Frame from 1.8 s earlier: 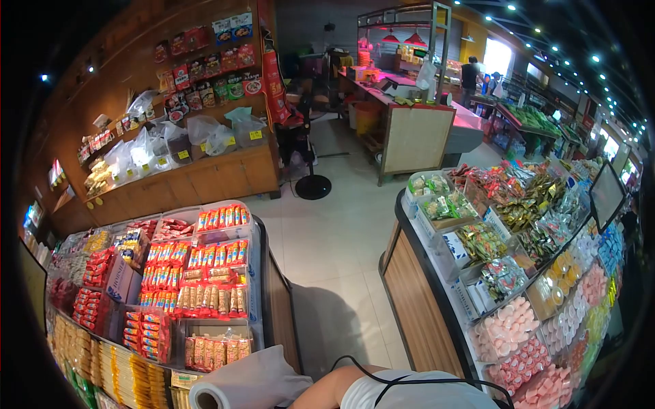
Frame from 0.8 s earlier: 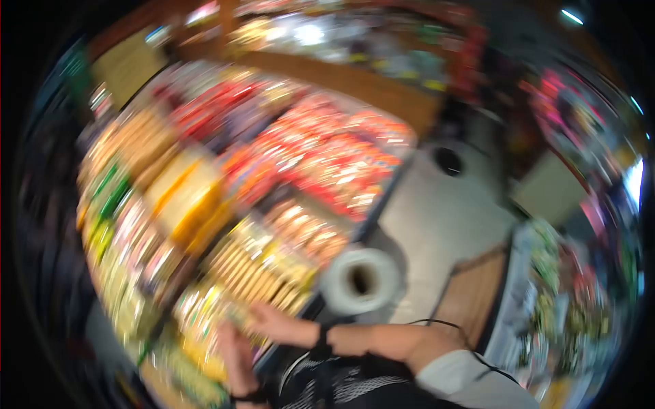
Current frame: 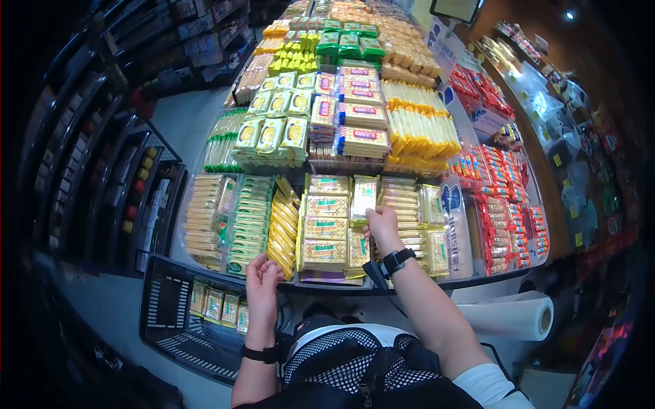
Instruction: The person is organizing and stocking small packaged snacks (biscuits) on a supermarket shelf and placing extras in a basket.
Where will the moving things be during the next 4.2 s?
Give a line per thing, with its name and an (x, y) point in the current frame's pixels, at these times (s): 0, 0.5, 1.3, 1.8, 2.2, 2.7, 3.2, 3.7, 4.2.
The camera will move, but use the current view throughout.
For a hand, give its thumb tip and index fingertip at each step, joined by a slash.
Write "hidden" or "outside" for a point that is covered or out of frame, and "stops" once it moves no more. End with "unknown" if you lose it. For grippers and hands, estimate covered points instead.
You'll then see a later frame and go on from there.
yellow-edged biscuit packet: hidden hidden hidden (250, 326) (248, 322) (236, 319) (317, 287) (374, 244) (369, 241)
left hand: (272, 266)/(265, 253) (278, 274)/(272, 262) (259, 282)/(255, 273) (217, 312)/(210, 310) (269, 329)/(257, 330) (243, 328)/(230, 325) (300, 283)/(294, 267) (349, 263)/(338, 243) (319, 272)/(311, 257)
right hand: (367, 209)/(368, 213) (369, 216)/(377, 202) (361, 211)/(374, 194) (361, 217)/(375, 202) (362, 216)/(381, 201) (341, 252)/(343, 227) (329, 292)/(327, 274) (377, 254)/(371, 254) (371, 256)/(382, 241)

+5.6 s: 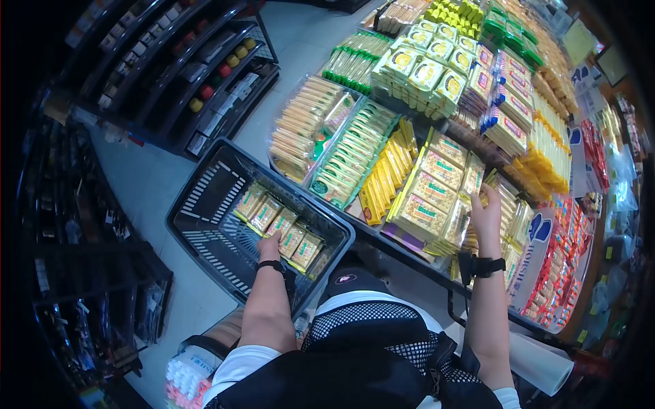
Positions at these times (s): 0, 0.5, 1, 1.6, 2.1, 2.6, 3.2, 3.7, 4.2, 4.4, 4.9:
yellow-edged biscuit packet: (281, 224) (276, 219) (410, 188) (461, 137) (451, 133) (455, 140) stops
yellow-edged biscuit packet: hidden hidden hidden (278, 200) (278, 200) (278, 200) (278, 200) (272, 208) (269, 213) (267, 213) (387, 158)
left hand: (281, 230)/(273, 238) (265, 220)/(264, 220) (374, 177)/(371, 164) (436, 134)/(429, 119) (426, 127)/(413, 115) (419, 147)/(416, 138) (421, 143)/(425, 125) (258, 168)/(249, 162) (266, 221)/(255, 225) (266, 219)/(261, 221) (370, 166)/(360, 145)
right hand: (472, 194)/(481, 186) (484, 196)/(495, 183) (422, 208)/(432, 177) (468, 152)/(470, 147) (457, 145)/(461, 143) (457, 158)/(466, 152) (450, 168)/(458, 149) (453, 182)/(460, 166) (431, 201)/(435, 185) (436, 205)/(440, 189) (427, 199)/(437, 169)

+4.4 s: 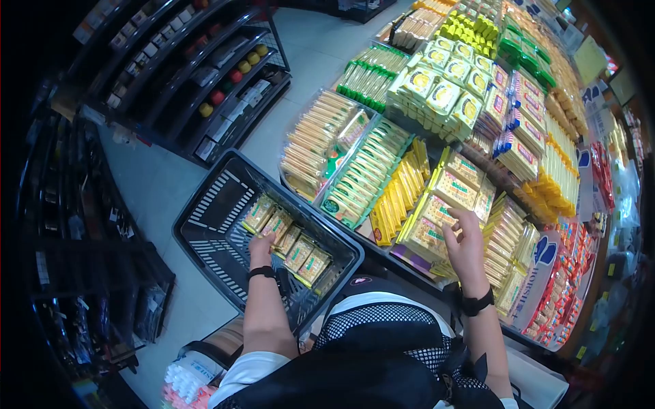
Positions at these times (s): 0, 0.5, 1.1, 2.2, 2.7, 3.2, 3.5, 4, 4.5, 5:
yellow-edged biscuit packet: (276, 226) (399, 184) (434, 206) (449, 206) stops
yellow-edged biscuit packet: hidden hidden (272, 232) (291, 222) (382, 207) (429, 224) stops
left hand: (274, 231)/(269, 233) (385, 190)/(376, 167) (425, 205)/(416, 179) (284, 234)/(276, 231) (374, 203)/(368, 181) (414, 213)/(408, 201) (412, 224)/(405, 206) (278, 217)/(269, 213) (301, 252)/(293, 258) (295, 249)/(291, 251)
right hand: (447, 229)/(451, 213) (439, 224)/(450, 195) (445, 230)/(457, 212) (452, 229)/(462, 213) (429, 245)/(445, 204) (440, 251)/(456, 227) (436, 256)/(449, 232) (442, 256)/(456, 232) stops

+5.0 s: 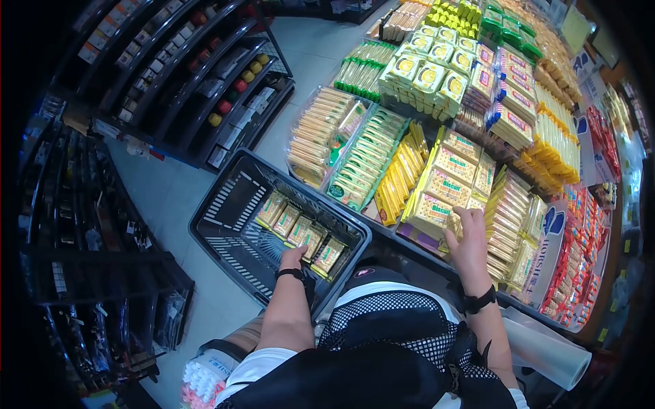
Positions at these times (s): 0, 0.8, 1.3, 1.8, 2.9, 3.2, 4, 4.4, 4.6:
yellow-edged biscuit packet: hidden (294, 214) (436, 193) (490, 161) (484, 164) stops
yellow-edged biscuit packet: (312, 240) (281, 209) (411, 180) (414, 155) (473, 199) (467, 208) (474, 203) stops
yellow-edged biscuit packet: (271, 210) hidden hidden hidden hidden hidden (268, 208) (263, 211) (262, 201)
left hand: (307, 243)/(304, 245) (278, 219)/(271, 221) (394, 183)/(388, 175) (396, 159)/(395, 154) (390, 141)/(390, 134) (255, 184)/(251, 183) (267, 208)/(261, 223) (260, 213)/(257, 214) (252, 207)/(257, 201)
right hand: (449, 232)/(458, 210) (439, 225)/(445, 204) (453, 181)/(445, 171) (496, 174)/(500, 172) (474, 214)/(474, 210) (463, 228)/(474, 218) (454, 220)/(464, 204) (441, 216)/(448, 199) (421, 217)/(428, 193)

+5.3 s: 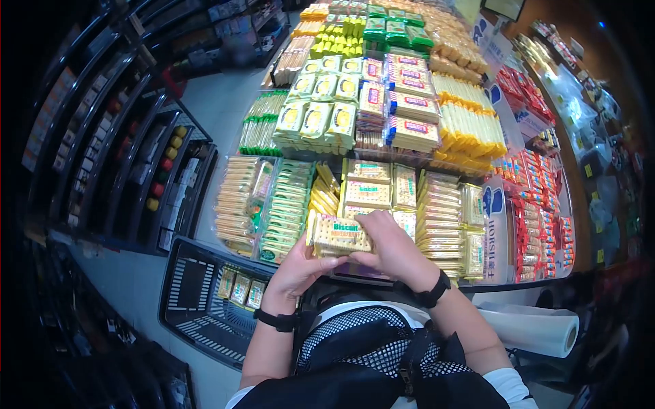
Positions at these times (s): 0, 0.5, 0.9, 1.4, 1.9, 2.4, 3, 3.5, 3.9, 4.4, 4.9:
yellow-edged biscuit packet: (339, 231) (366, 174) (367, 170) (373, 173) stops
yellow-edged biscuit packet: (337, 242) (341, 207) (340, 203) (368, 185) (370, 197) stops
yellow-edged biscuit packet: (337, 251) (344, 229) (343, 227) (345, 221) (357, 221) (360, 223) (368, 224) stops
yellow-edged biscuit packet: hidden hidden hidden (240, 291) (240, 291) (240, 291) (240, 291) (247, 296) (220, 285) (333, 273) (360, 248)
yellow-edged biscuit packet: hidden hidden hidden hidden hidden hidden hidden hidden (228, 292) (335, 285) (277, 268)
left hand: (336, 255)/(333, 224) (331, 213)/(329, 203) (331, 208)/(330, 202) (337, 223)/(330, 203) (352, 226)/(332, 204) (346, 224)/(334, 212) (228, 286)/(219, 287) (256, 308)/(241, 301) (226, 294)/(220, 290) (332, 288)/(329, 270) (276, 278)/(268, 260)
right hand: (358, 256)/(358, 218) (377, 191)/(382, 161) (374, 192)/(377, 170) (382, 207)/(383, 180) (379, 219)/(381, 188) (379, 235)/(377, 215) (378, 256)/(377, 236) (367, 274)/(363, 258) (363, 273)/(357, 253) (354, 286)/(344, 257) (371, 264)/(374, 239)

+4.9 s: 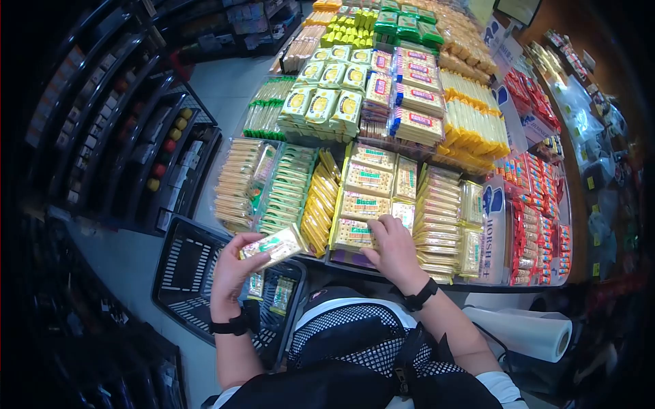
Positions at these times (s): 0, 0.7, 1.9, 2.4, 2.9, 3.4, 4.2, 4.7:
yellow-edged biscuit packet: (272, 246) (351, 220) (362, 241) stops
yellow-edged biscuit packet: (255, 286) (255, 286) (255, 286) (263, 284) (289, 238) (408, 220) (396, 240) (396, 240)
yellow-edged biscuit packet: (281, 296) (281, 296) (281, 296) (281, 296) (281, 296) (281, 296) (285, 302) (243, 295)
left hand: (270, 256)/(264, 239) (352, 229)/(350, 199) (235, 250)/(230, 249) (266, 294)/(256, 295) (278, 247)/(275, 233) (243, 234)/(245, 231) (290, 309)/(273, 300) (246, 299)/(245, 297)
right hand: (367, 250)/(372, 225) (370, 245)/(366, 207) (420, 194)/(434, 187) (388, 216)/(393, 200) (337, 258)/(333, 226) (414, 232)/(416, 223) (400, 239)/(408, 222) (347, 258)/(342, 239)

